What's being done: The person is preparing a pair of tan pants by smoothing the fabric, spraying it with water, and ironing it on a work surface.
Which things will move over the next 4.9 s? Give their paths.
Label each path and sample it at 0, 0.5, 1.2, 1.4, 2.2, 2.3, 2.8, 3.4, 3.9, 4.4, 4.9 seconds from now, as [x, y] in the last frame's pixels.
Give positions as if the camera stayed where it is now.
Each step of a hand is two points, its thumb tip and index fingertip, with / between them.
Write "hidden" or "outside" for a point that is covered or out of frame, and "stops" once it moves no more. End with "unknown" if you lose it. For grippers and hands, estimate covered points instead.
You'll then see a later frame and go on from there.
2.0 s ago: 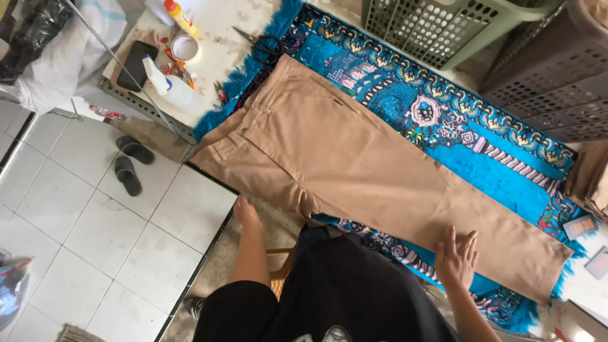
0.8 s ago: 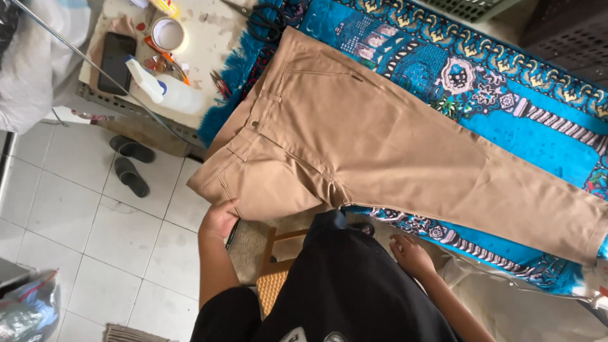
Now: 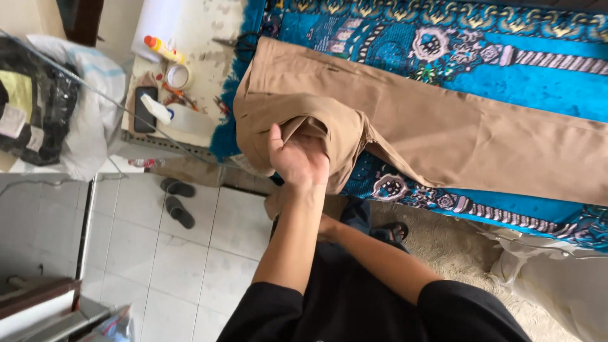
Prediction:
tan pants: [404, 128] [415, 128] [413, 132] [413, 114] [413, 119] [413, 117] [419, 132] [409, 133] [399, 147] [393, 144] [394, 147]
left hand: [273, 120]/[291, 108] [237, 124]/[249, 112] [236, 95]/[244, 98] [300, 28]/[267, 37] [281, 84]/[258, 86] [279, 87]/[263, 90] [241, 124]/[236, 123] [259, 109]/[232, 106] [373, 83]/[365, 83] [378, 87]/[366, 61] [387, 120]/[383, 92]
right hand: [312, 219]/[325, 202] [354, 217]/[356, 217] [485, 183]/[498, 190] [496, 94]/[538, 62] [522, 207]/[529, 194] [578, 191]/[558, 193] outside [583, 174]/[598, 161] [600, 182]/[587, 177] [599, 187]/[589, 183] [601, 191]/[586, 190]

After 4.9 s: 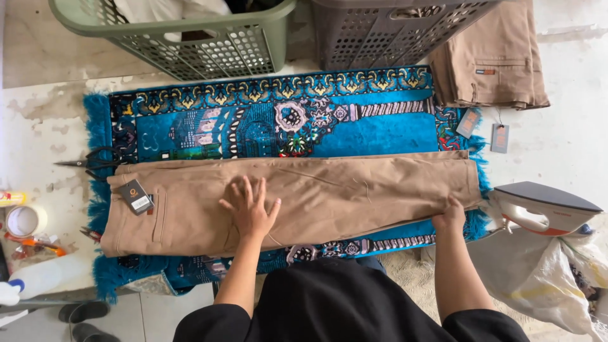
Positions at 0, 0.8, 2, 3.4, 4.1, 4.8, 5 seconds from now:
left hand: [277, 201]/[263, 178] [238, 250]/[223, 246] [228, 251]/[212, 256] [300, 189]/[302, 168] [327, 171]/[326, 158] [322, 162]/[324, 167] [322, 163]/[323, 165]
right hand: [456, 193]/[449, 193] [447, 192]/[451, 192] [387, 201]/[397, 182] [415, 209]/[431, 193] [446, 214]/[447, 214] [438, 163]/[441, 153] [441, 157]/[442, 153]

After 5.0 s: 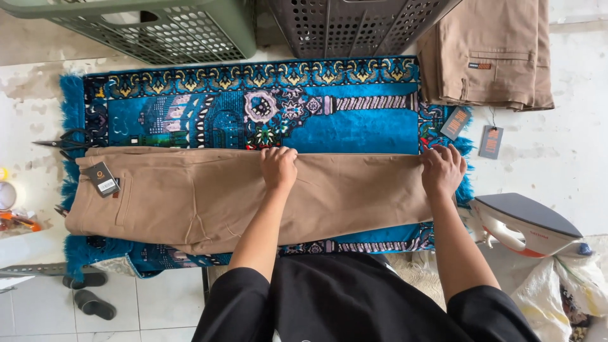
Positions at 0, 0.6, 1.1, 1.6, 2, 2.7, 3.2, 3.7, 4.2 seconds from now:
left hand: [294, 155]/[294, 157] [330, 190]/[328, 164] [320, 169]/[313, 149] [313, 193]/[303, 169] [257, 220]/[232, 204] [249, 219]/[241, 201] [161, 219]/[145, 198] [93, 216]/[95, 229] [98, 201]/[105, 204]
right hand: [424, 156]/[426, 152] [387, 201]/[399, 178] [390, 185]/[413, 163] [403, 182]/[427, 161] [405, 180]/[428, 159] [363, 189]/[375, 166] [282, 217]/[281, 192] [231, 256]/[227, 249] [193, 252]/[194, 248]

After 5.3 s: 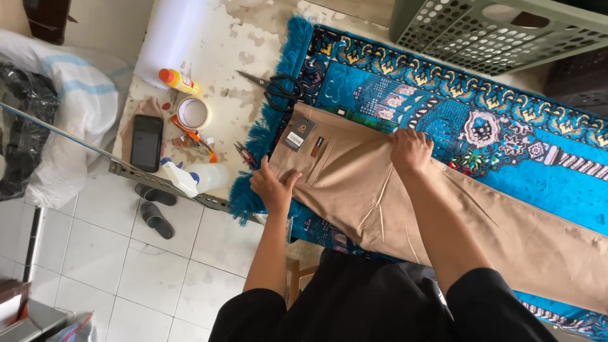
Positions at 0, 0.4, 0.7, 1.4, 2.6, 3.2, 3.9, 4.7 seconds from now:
tan pants: [442, 211] [439, 213] [439, 213] [439, 213] [439, 213] [448, 218] [455, 215] [495, 210]
left hand: [301, 172]/[263, 158] [334, 167]/[337, 143] [330, 162]/[320, 133] [302, 140]/[283, 121] [313, 173]/[295, 151] [335, 207]/[301, 206] [358, 183]/[342, 166] [332, 117]/[317, 111]
right hand: [391, 136]/[397, 137] [368, 159]/[376, 143] [379, 174]/[381, 148] [435, 192]/[451, 169] [437, 242]/[463, 227] [485, 292]/[511, 276] [541, 287]/[549, 268] outside

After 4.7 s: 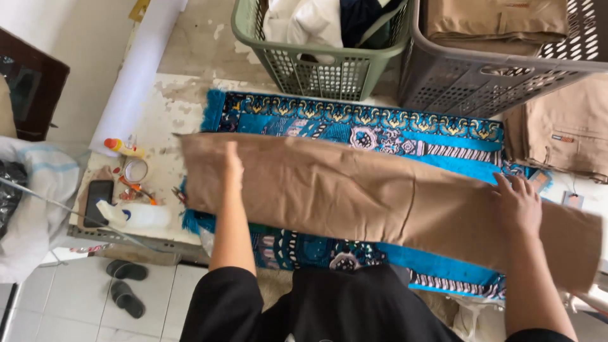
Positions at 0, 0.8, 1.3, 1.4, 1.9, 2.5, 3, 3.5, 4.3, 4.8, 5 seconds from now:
tan pants: [380, 198] [364, 184] [351, 212] [350, 210] [357, 205] [349, 209] [347, 214] [351, 215] [352, 211] stops
left hand: [231, 148]/[225, 147] [257, 185]/[259, 193] [230, 216]/[228, 214] [224, 215]/[219, 215] [211, 241]/[197, 246] [230, 211]/[222, 207] [282, 211]/[276, 198] [326, 176]/[320, 169] [346, 185]/[343, 169] [354, 198]/[349, 177] [359, 200]/[359, 178]
right hand: [492, 198]/[497, 186] [479, 215]/[475, 231] [468, 267]/[474, 262] [465, 270]/[481, 264] [474, 264]/[490, 262] [503, 257]/[508, 263] [452, 242]/[478, 239] [419, 201]/[421, 193] [372, 212]/[374, 196] [476, 243]/[481, 226] [444, 232]/[457, 214]

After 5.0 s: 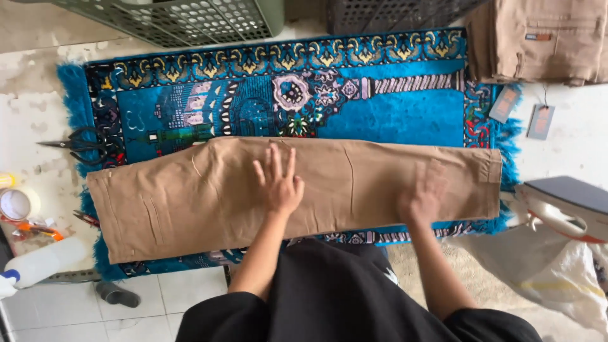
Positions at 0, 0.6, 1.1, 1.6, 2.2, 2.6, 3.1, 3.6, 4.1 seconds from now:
left hand: [301, 176]/[295, 150] [334, 175]/[331, 152] [360, 212]/[358, 189] [356, 223]/[365, 207] [372, 183]/[367, 155] [378, 199]/[364, 154] [373, 196]/[358, 152] [344, 222]/[344, 195] [297, 241]/[290, 219]
right hand: [404, 185]/[416, 163] [436, 167]/[448, 143] [445, 192]/[473, 175] [439, 177]/[461, 155] [429, 181]/[449, 145] [458, 159]/[466, 143] [476, 146]/[477, 137] [444, 180]/[468, 156] [446, 203]/[461, 179]

